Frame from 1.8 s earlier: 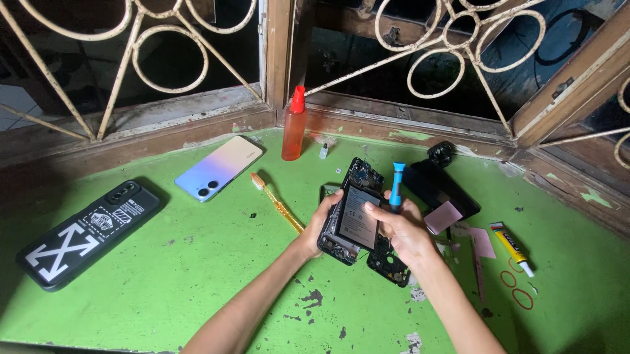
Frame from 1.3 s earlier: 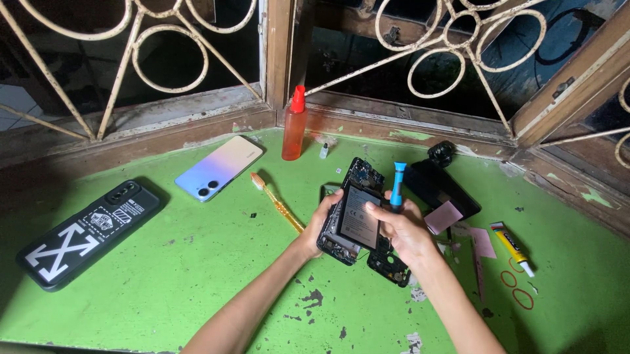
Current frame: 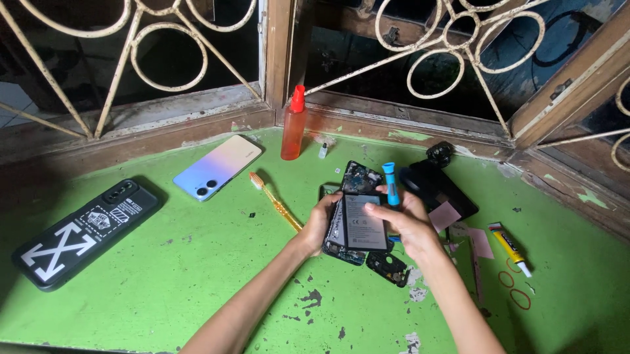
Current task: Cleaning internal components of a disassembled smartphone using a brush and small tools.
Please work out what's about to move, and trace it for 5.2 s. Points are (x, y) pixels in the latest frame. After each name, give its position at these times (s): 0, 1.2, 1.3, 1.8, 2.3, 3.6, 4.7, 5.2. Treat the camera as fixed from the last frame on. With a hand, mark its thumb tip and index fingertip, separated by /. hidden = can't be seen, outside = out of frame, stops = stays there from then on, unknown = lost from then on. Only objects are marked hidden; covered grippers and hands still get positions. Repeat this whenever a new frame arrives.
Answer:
opened smartphone chassis: (348, 212) (345, 211) (344, 212) (344, 211) (351, 215) (333, 203) stops
phone battery with grey label: (364, 222) (362, 222) (362, 223) (368, 225) (393, 208) (386, 216) stops
blue screwdriver: (392, 187) (391, 185) (389, 185) (392, 185) (411, 175) (410, 178) (408, 178) (402, 181)
left hand: (340, 190)/(357, 204) (347, 191)/(354, 187) (347, 194)/(351, 190) (357, 193)/(355, 192) (354, 206)/(357, 204) (328, 175)/(347, 184) (329, 189)/(348, 187) (340, 197)/(345, 188)
right hand: (367, 208)/(378, 188) (361, 209)/(371, 183) (362, 210)/(371, 185) (370, 208)/(374, 190) (381, 191)/(381, 191) (384, 197)/(383, 186) (386, 199)/(389, 192) (382, 199)/(391, 197)

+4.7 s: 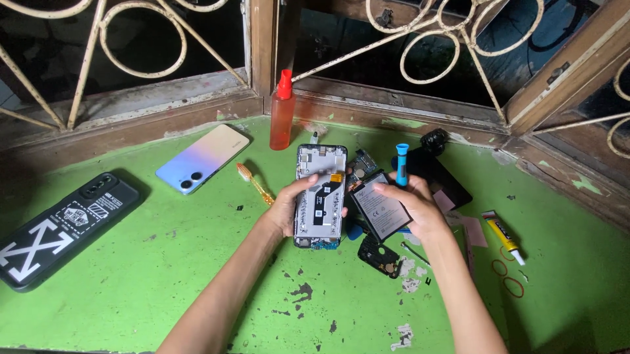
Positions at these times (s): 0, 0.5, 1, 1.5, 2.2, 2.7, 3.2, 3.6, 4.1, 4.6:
phone battery with grey label: (380, 206) (377, 208) (380, 216) (378, 220) (374, 216) (375, 219) (366, 219) stops
blue screwdriver: (402, 167) (396, 170) (405, 179) (402, 182) (395, 176) (393, 179) (387, 181) (389, 182) (381, 186) (384, 179)
dark phone motherboard: (362, 165) (360, 166) (364, 173) (367, 178) (370, 178) (366, 175) (364, 180) (361, 184) (359, 183) (364, 176)
left hand: (319, 180)/(340, 177) (330, 188)/(336, 178) (336, 200)/(342, 188) (341, 206)/(344, 188) (340, 202)/(342, 182) (334, 205)/(334, 186) (346, 202)/(344, 184) (342, 191)/(337, 183) (342, 187)/(344, 182) (344, 182)/(343, 180)
right hand: (379, 189)/(382, 182) (375, 189)/(385, 187) (376, 193)/(378, 174) (374, 196)/(377, 182) (373, 193)/(380, 178) (378, 193)/(381, 181) (366, 191)/(369, 183) (370, 191)/(373, 185) (372, 192)/(372, 192) (369, 184)/(370, 188)

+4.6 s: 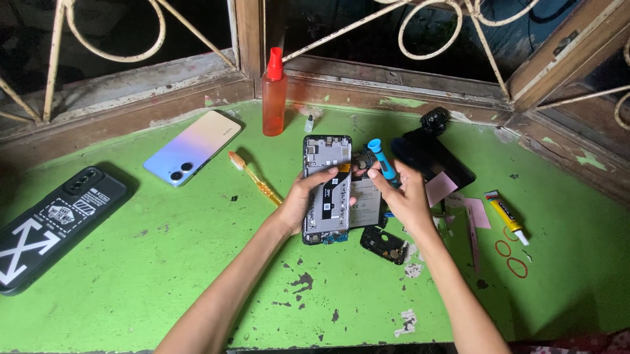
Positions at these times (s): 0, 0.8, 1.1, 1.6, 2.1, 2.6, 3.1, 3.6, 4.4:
phone battery with grey label: (365, 203) (365, 203) (365, 203) (365, 203) (365, 203) (367, 198) (384, 204) (377, 201) (349, 202)
blue screwdriver: (384, 163) (383, 161) (384, 171) (387, 170) (393, 165) (399, 167) (415, 162) (413, 162) (393, 175)
left hand: (342, 168)/(342, 166) (348, 166)/(343, 169) (341, 167)/(342, 170) (339, 169)/(339, 169) (339, 162)/(344, 164) (309, 145)/(346, 155) (321, 159)/(341, 153) (352, 180)/(348, 149) (351, 183)/(340, 168)
right hand: (369, 170)/(370, 173) (370, 168)/(369, 173) (371, 179)/(372, 178) (372, 182)/(375, 175) (370, 183)/(382, 164) (367, 187)/(391, 194) (376, 176)/(389, 177) (376, 173)/(378, 161) (370, 176)/(378, 187)

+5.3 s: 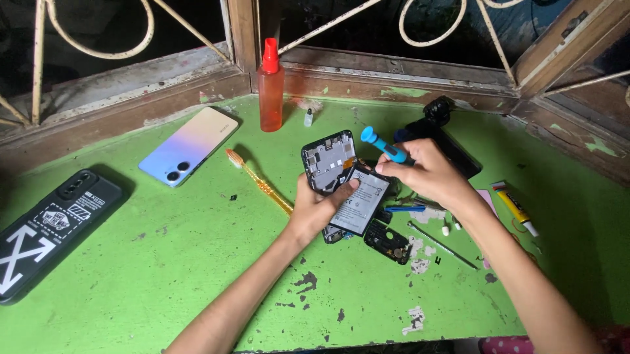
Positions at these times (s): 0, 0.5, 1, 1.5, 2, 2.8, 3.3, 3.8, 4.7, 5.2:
opened smartphone chassis: (333, 183) (332, 182) (327, 180) (326, 181) (321, 181) (329, 189) (326, 190) (324, 194) (311, 184) (313, 181)
phone battery with grey label: (360, 201) (360, 201) (358, 200) (357, 201) (352, 197) (377, 191) (386, 203) (410, 234) (360, 259) (347, 263)
blue screwdriver: (388, 148) (383, 136) (396, 146) (393, 155) (391, 161) (446, 157) (441, 157) (451, 182) (375, 200) (353, 204)
left hand: (360, 183)/(356, 179) (363, 182)/(360, 178) (361, 180)/(354, 169) (356, 182)/(349, 167) (350, 180)/(342, 164) (345, 167)/(322, 164) (302, 145)/(352, 163) (317, 153)/(353, 166) (277, 131)/(341, 153) (277, 130)/(339, 149)
right hand: (379, 173)/(384, 178) (380, 166)/(378, 172) (377, 182)/(377, 172) (383, 177)/(383, 178) (365, 189)/(381, 197) (386, 173)/(400, 178) (391, 179)/(403, 176) (411, 210)/(421, 201) (357, 233)/(364, 219) (344, 236)/(354, 231)

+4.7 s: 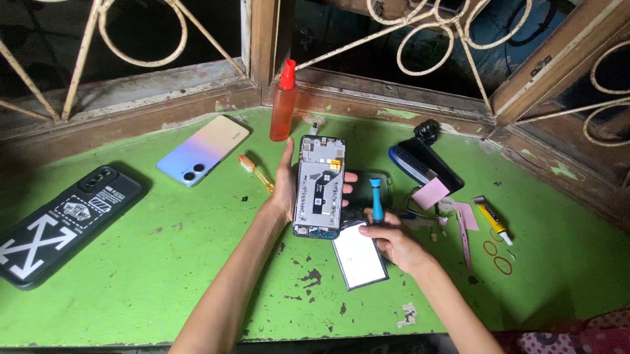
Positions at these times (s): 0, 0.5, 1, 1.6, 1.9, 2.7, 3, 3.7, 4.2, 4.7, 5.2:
opened smartphone chassis: (319, 187) (320, 184) (321, 184) (319, 185) (319, 185) (325, 186) (318, 186) (329, 191) (327, 189) (332, 196) (326, 191)
phone battery with grey label: (359, 256) (349, 258) stops
blue screwdriver: (377, 202) (358, 203) (356, 213) (357, 212) (359, 211) (416, 219) (419, 231) stops
small pink card: (430, 194) (430, 194) (430, 194) (430, 194) (430, 194) (430, 194) (430, 194) (425, 178) (336, 195) (337, 205) (339, 210)
left hand: (292, 137)/(345, 160) (291, 136)/(344, 157) (293, 136)/(345, 157) (312, 143)/(346, 165) (323, 156)/(349, 167) (332, 168)/(345, 169) (321, 165)/(345, 168) (315, 152)/(352, 168) (305, 142)/(331, 158) (318, 145)/(342, 166) (312, 142)/(331, 153)
right hand: (357, 233)/(362, 222) (345, 235)/(354, 231) (346, 231)/(353, 235) (347, 235)/(352, 231) (348, 235)/(354, 232) (420, 233)/(418, 222) (412, 233)/(415, 219) (418, 178)/(419, 178) (346, 201)/(336, 200) (346, 210)/(335, 211) (347, 211)/(336, 212)

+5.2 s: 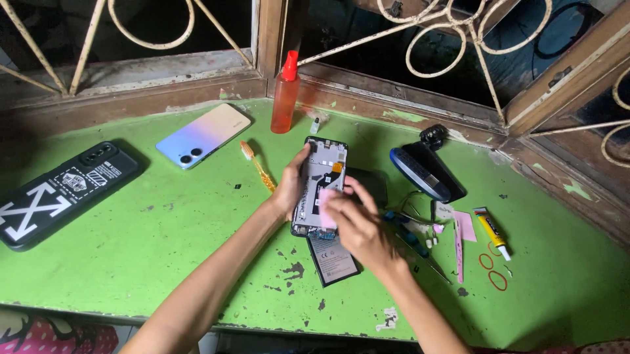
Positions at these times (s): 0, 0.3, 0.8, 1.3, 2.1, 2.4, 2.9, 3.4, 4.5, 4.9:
opened smartphone chassis: (320, 188) (313, 182) (317, 185) (327, 192) (316, 183) (322, 188) (312, 177) (227, 119) (236, 162) (196, 161)
small pink card: (329, 207) (322, 224) (326, 213) (318, 208) (302, 219) (324, 208) (375, 189) (370, 191) stops
red spray bottle: (285, 94) (285, 94) (285, 94) (285, 94) (285, 94) (285, 94) (285, 94) (285, 94) (349, 163) (311, 206)
left hand: (309, 138)/(329, 150) (296, 138)/(338, 157) (305, 140)/(339, 158) (306, 150)/(335, 167) (290, 145)/(336, 156) (297, 144)/(339, 157) (288, 136)/(334, 154) (160, 59)/(252, 71) (207, 130)/(257, 130) (138, 119)/(223, 120)
right hand: (337, 210)/(326, 210) (332, 226)/(318, 226) (331, 218)/(323, 219) (326, 214)/(316, 215) (312, 226)/(303, 224) (329, 214)/(322, 214) (384, 187)/(374, 180) (279, 197)/(293, 187) (331, 134)/(330, 131) (279, 195)/(284, 190)

